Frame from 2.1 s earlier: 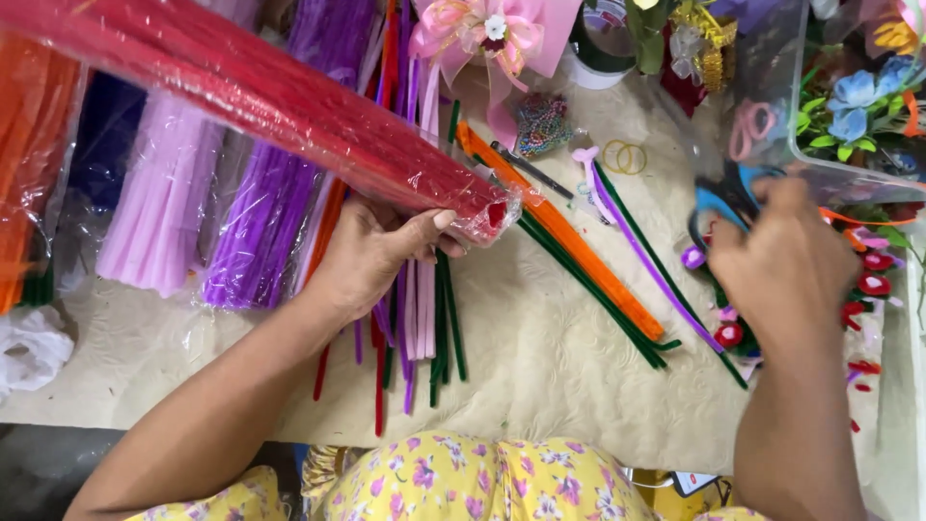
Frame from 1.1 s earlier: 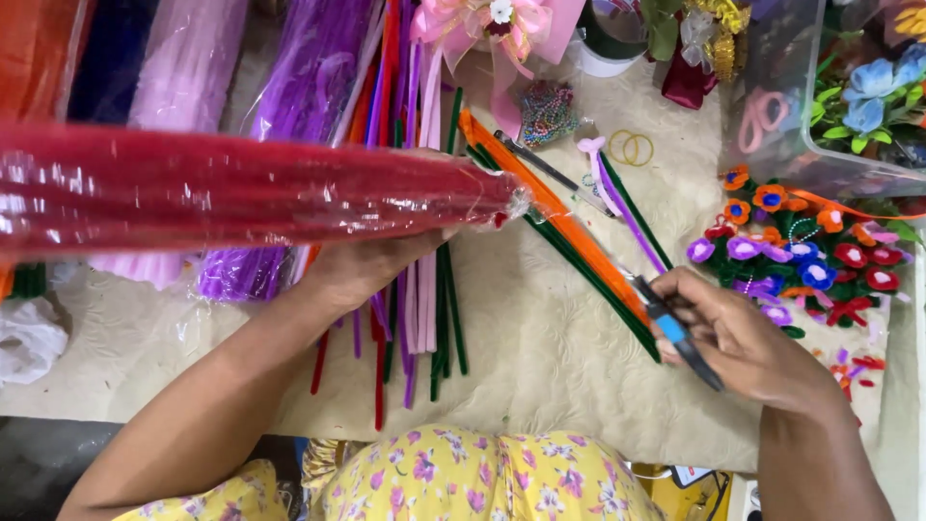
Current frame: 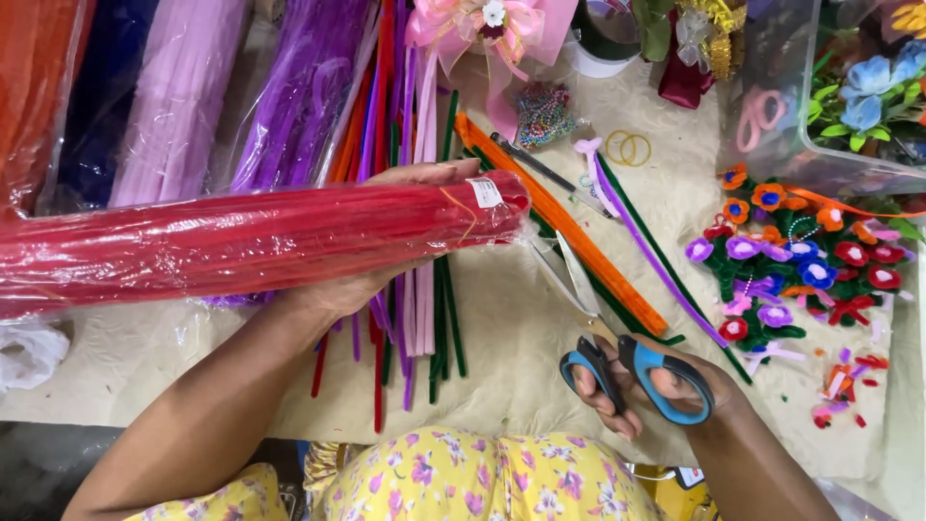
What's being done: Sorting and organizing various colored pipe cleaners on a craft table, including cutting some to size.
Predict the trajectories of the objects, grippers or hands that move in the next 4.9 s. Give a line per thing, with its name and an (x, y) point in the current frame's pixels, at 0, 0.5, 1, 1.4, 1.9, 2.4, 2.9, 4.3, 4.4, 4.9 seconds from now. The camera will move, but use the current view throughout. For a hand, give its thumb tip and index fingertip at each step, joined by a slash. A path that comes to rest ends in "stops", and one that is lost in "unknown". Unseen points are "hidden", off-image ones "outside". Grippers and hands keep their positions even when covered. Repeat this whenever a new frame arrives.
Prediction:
plastic-wrapped pack of red pipe cleaners: (231, 243) (233, 257) (235, 276) (237, 317) (247, 330) (249, 337) (249, 341) (336, 405) (344, 404) (359, 410)
blue and black scissors: (605, 333) (595, 328) (598, 313) (596, 322) (607, 328) (606, 335) (609, 324) (601, 323) (605, 325) (593, 312)
yellow rubber band: (466, 214) (466, 216) (470, 219) (471, 236) (476, 243) (478, 251) (481, 252) hidden hidden hidden
left hand: (436, 234)/(450, 162) (437, 244)/(450, 181) (436, 251)/(455, 191) (429, 270)/(460, 212) (415, 269)/(460, 216) (423, 280)/(466, 227) (449, 286)/(477, 232) (490, 284)/(489, 192) (486, 300)/(497, 203) (472, 325)/(504, 295)
right hand: (667, 377)/(585, 391) (656, 368)/(576, 387) (659, 357)/(575, 373) (659, 368)/(569, 385) (662, 382)/(585, 382) (668, 382)/(583, 388) (667, 373)/(582, 380) (637, 374)/(611, 382) (645, 375)/(602, 383) (627, 348)/(603, 368)

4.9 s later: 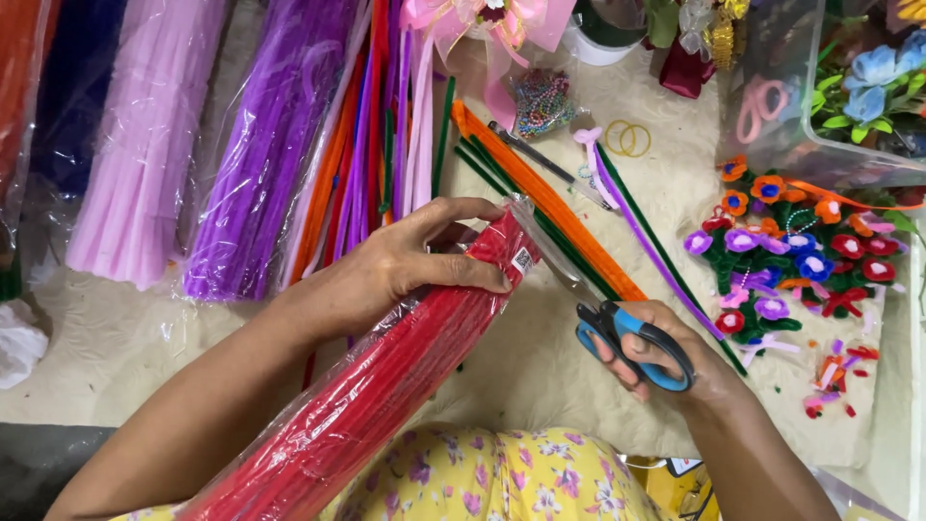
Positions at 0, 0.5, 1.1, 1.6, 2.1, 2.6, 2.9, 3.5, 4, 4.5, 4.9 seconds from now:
plastic-wrapped pack of red pipe cleaners: (354, 405) (240, 310) (229, 191) (223, 140) (201, 111) (201, 99) (213, 92) (330, 74) (345, 65) (317, 54) (292, 58)
blue and black scissors: (593, 304) (681, 215) (658, 133) stops
yellow rubber band: hidden (475, 236) (477, 215) (466, 210) (447, 156) (460, 168) (461, 174) hidden hidden hidden hidden
left hand: (471, 317)/(505, 287) (420, 281)/(460, 212) (439, 250)/(454, 199) (437, 238)/(456, 215) (432, 190)/(425, 153) (448, 203)/(438, 167) (471, 242)/(448, 163) (467, 232)/(442, 178) (443, 198)/(443, 202) (401, 161)/(383, 158) (400, 149)/(411, 140)
right hand: (627, 340)/(601, 360) (680, 265)/(676, 261) (664, 171)/(699, 136) (539, 234)/(538, 206) (495, 240)/(497, 245) (498, 217)/(500, 191) (476, 224)/(493, 181) (479, 209)/(492, 168) (502, 191)/(504, 171) (486, 205)/(492, 185) (445, 236)/(458, 208)

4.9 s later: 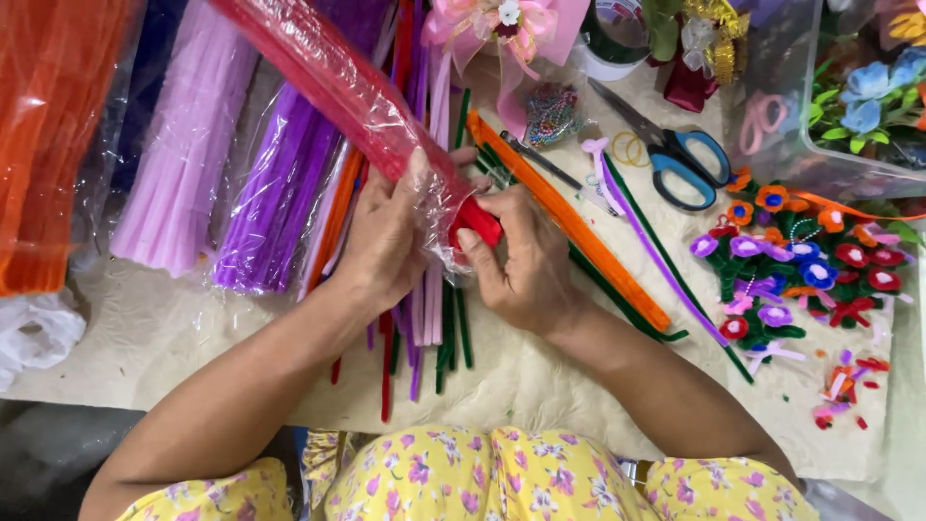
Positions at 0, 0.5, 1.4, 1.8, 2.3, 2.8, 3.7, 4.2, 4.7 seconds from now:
plastic-wrapped pack of red pipe cleaners: (326, 69) (336, 87) (345, 75) (345, 78) (314, 82) (308, 78) (316, 81) (290, 70) (286, 76)
yellow rubber band: hidden hidden (447, 226) (452, 249) (465, 262) (444, 250) (452, 252) (456, 253) (578, 209)
left hand: (421, 152)/(430, 146) (311, 112)/(382, 100) (433, 166)/(418, 136) (436, 168)/(406, 136) (407, 127)/(369, 111) (413, 126)/(365, 115) (399, 137)/(397, 125) (392, 123)/(400, 129) (394, 124)/(399, 122)
right hand: (460, 235)/(472, 210) (484, 234)/(493, 217) (524, 233)/(470, 224) (474, 270)/(479, 265) (511, 291)/(516, 290) (497, 317)/(482, 321) (488, 260)/(496, 269) (488, 299)/(457, 286) (567, 247)/(558, 241)

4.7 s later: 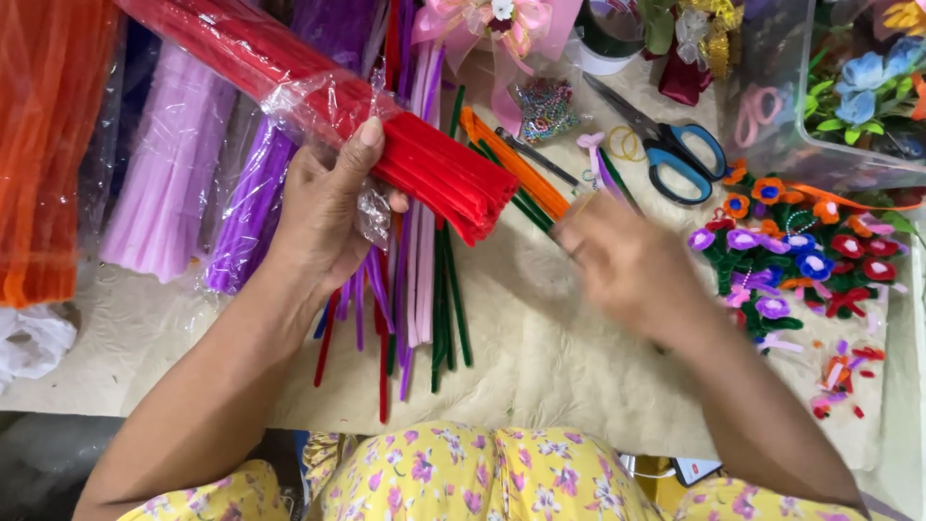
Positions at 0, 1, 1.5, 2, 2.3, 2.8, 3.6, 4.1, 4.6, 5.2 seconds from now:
plastic-wrapped pack of red pipe cleaners: (275, 72) (365, 94) (345, 88) (309, 70) (297, 69) (336, 70) (338, 67) (296, 68) (172, 50) (196, 63)
yellow rubber band: (576, 205) (516, 175) (567, 160) (607, 148) (627, 142) stops
small bunch of red pipe cleaners: hidden hidden hidden hidden hidden (458, 183) (458, 194) (421, 193) (486, 197) (396, 182)
left hand: (387, 121)/(392, 118) (442, 244)/(457, 216) (466, 211)/(457, 154) (431, 178)/(412, 139) (429, 175)/(403, 136) (443, 195)/(400, 125) (442, 206)/(391, 131) (383, 168)/(309, 80) (214, 108)/(168, 33) (374, 163)/(326, 108)
right hand: (565, 243)/(555, 238) (517, 218)/(481, 204) (599, 141)/(594, 150) (548, 176)/(541, 147) (469, 228)/(485, 195) (485, 205)/(489, 213) (467, 226)/(468, 211) (456, 242)/(469, 258) (555, 302)/(566, 310) (407, 273)/(417, 205)

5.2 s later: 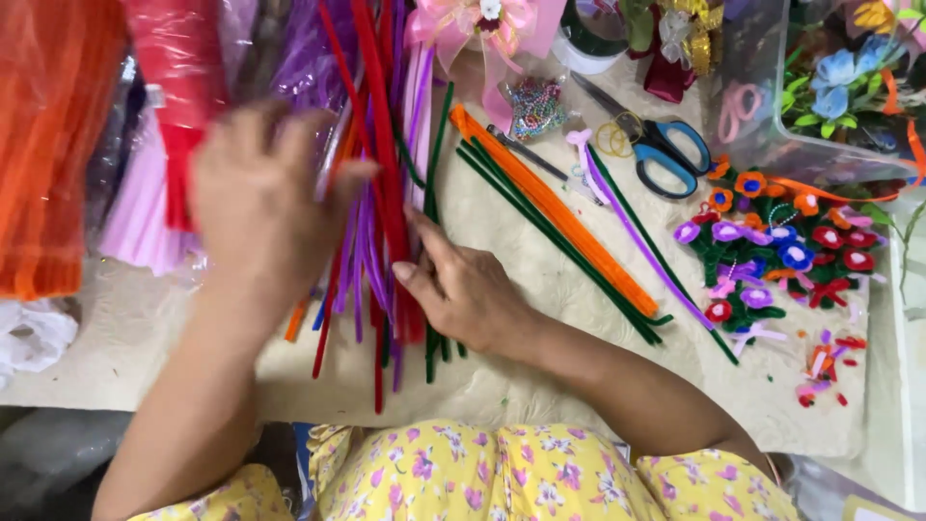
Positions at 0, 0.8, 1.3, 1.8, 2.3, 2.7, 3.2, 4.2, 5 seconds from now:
small bunch of red pipe cleaners: (388, 181) (383, 153) (383, 153) (383, 153) (411, 167) (424, 176) stops
short dark green pipe cleaner: (408, 162) (402, 154) (403, 140) (443, 168) (451, 181) stops
left hand: (367, 162)/(319, 110) (413, 215)/(404, 185) (382, 180)/(394, 166) (431, 208)/(431, 188) (420, 203)/(412, 170) (408, 193)/(426, 171) (367, 203)/(365, 148) (405, 196)/(381, 185) (392, 190)/(385, 190)
right hand: (399, 269)/(409, 204) (537, 241)/(544, 205) (546, 219)/(531, 192) (531, 221)/(520, 195) (527, 223)/(519, 194) (439, 239)/(426, 199) (426, 247)/(410, 212) (434, 239)/(421, 204) (429, 240)/(405, 204)

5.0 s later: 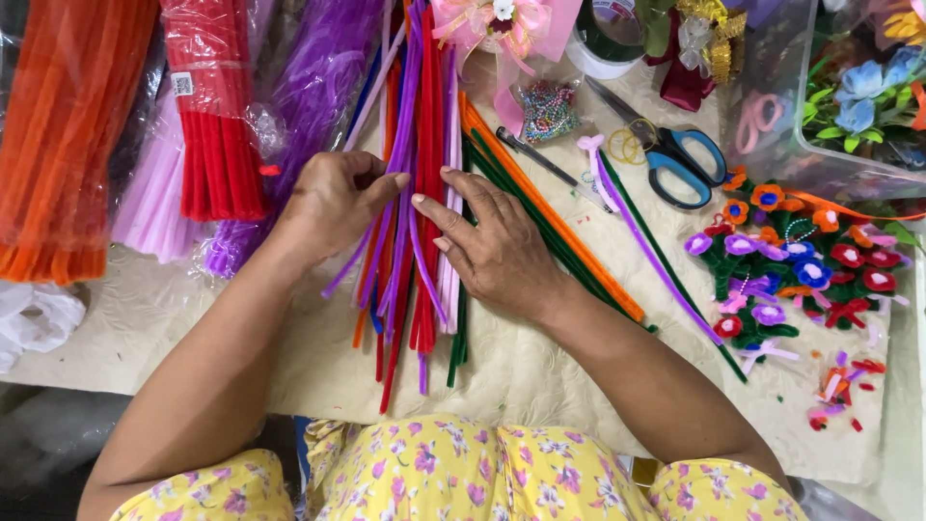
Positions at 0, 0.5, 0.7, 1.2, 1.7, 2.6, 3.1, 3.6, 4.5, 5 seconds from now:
folded purple pipe cleaner: (396, 166) (391, 167) (369, 170) (312, 241) (360, 207) (393, 175) stops
pink and purple pipe cleaner flower with stem: (641, 239) (641, 239) (641, 239) (641, 239) (652, 230) (572, 246) (550, 248) (525, 294) (454, 295) (449, 293)
long dark green pipe cleaner: (667, 268) (667, 268) (667, 268) (667, 268) (643, 204) (598, 280) (598, 275) (697, 198) (595, 203) (593, 201)
left hand: (401, 184)/(395, 185) (392, 179)/(387, 180) (371, 191)/(360, 203) (303, 285)/(301, 300) (359, 236)/(349, 244) (517, 212)/(529, 219) (507, 209)/(518, 197) (492, 219)/(515, 205) (473, 206)/(493, 205) (480, 205)/(487, 221)
right hand: (435, 235)/(413, 198) (430, 241)/(404, 204) (431, 240)/(406, 203) (551, 227)/(545, 199) (673, 256)/(675, 252) (617, 290)/(620, 279) (589, 282)/(574, 279) (696, 217)/(682, 214) (643, 213)/(609, 205) (646, 208)/(607, 203)

